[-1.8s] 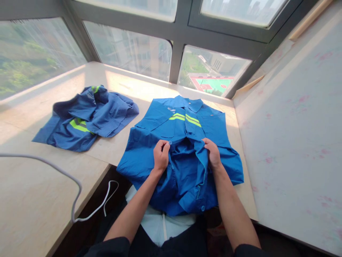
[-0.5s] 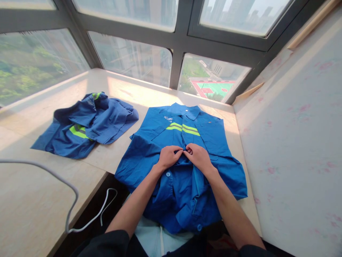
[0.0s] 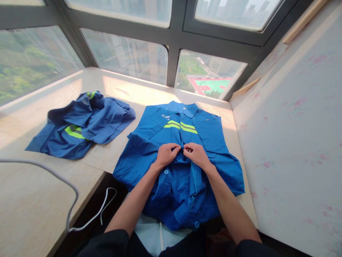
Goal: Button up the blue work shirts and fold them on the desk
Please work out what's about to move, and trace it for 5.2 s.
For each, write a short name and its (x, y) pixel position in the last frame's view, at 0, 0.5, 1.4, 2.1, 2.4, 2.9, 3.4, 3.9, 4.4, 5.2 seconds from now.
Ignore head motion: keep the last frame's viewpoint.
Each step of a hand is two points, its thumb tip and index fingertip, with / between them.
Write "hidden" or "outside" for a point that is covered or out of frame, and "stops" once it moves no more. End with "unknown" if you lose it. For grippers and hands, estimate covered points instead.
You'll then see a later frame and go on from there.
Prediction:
bright blue work shirt with reflective stripes: (180, 159) (180, 160) (179, 164) (180, 166) (180, 168) (180, 166) (180, 167) (178, 166) stops
left hand: (179, 147)/(182, 148) (180, 150)/(181, 148) (155, 144)/(159, 140) (178, 145)/(183, 141) (179, 146)/(183, 142) (178, 146)/(182, 144) (178, 147)/(182, 145) (160, 140)/(163, 136) (160, 141)/(163, 141) (177, 134)/(177, 135)
right hand: (184, 150)/(183, 151) (184, 149)/(182, 150) (204, 144)/(204, 147) (199, 148)/(197, 144) (185, 151)/(177, 147) (184, 147)/(181, 147) (185, 146)/(183, 147) (199, 143)/(200, 145) (204, 141)/(205, 143) (181, 136)/(180, 134)

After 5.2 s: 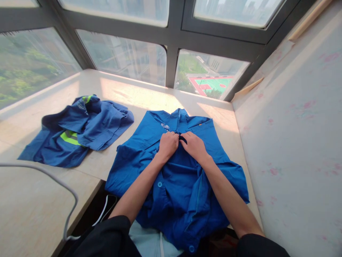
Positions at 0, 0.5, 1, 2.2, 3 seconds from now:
left hand: (178, 138)/(178, 139) (177, 136)/(180, 138) (176, 137)/(179, 139) (165, 131)/(166, 132) (159, 167)/(148, 142)
right hand: (182, 140)/(180, 138) (181, 138)/(179, 138) (182, 140)/(180, 139) (189, 136)/(188, 139) (213, 133)/(213, 134)

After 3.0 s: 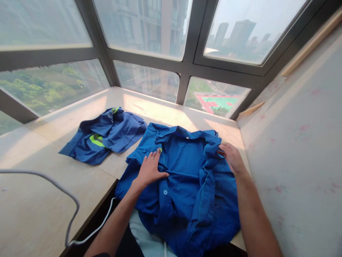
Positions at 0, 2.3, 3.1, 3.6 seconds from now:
bright blue work shirt with reflective stripes: (182, 182) (104, 139) (99, 132) (99, 132)
left hand: (168, 173)/(160, 150) (127, 101)/(123, 99) (172, 173)/(176, 173) (173, 174)/(175, 177)
right hand: (219, 146)/(219, 148) (194, 189)/(193, 185) (203, 184)/(200, 181) (212, 182)/(208, 180)

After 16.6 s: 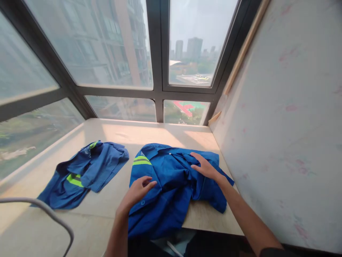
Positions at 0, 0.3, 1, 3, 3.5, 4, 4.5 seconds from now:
bright blue work shirt with reflective stripes: (171, 183) (171, 183) (172, 187) (171, 154) (166, 173) (163, 174) (165, 171)
left hand: (154, 182)/(152, 180) (143, 163)/(136, 160) (143, 164)/(135, 159) (84, 107)/(79, 109) (139, 152)/(135, 148) (139, 184)/(132, 175) (130, 161)/(131, 163)
right hand: (191, 166)/(190, 154) (204, 174)/(206, 164) (198, 172)/(195, 160) (240, 90)/(240, 89) (196, 141)/(197, 137) (201, 179)/(205, 173) (204, 161)/(202, 162)

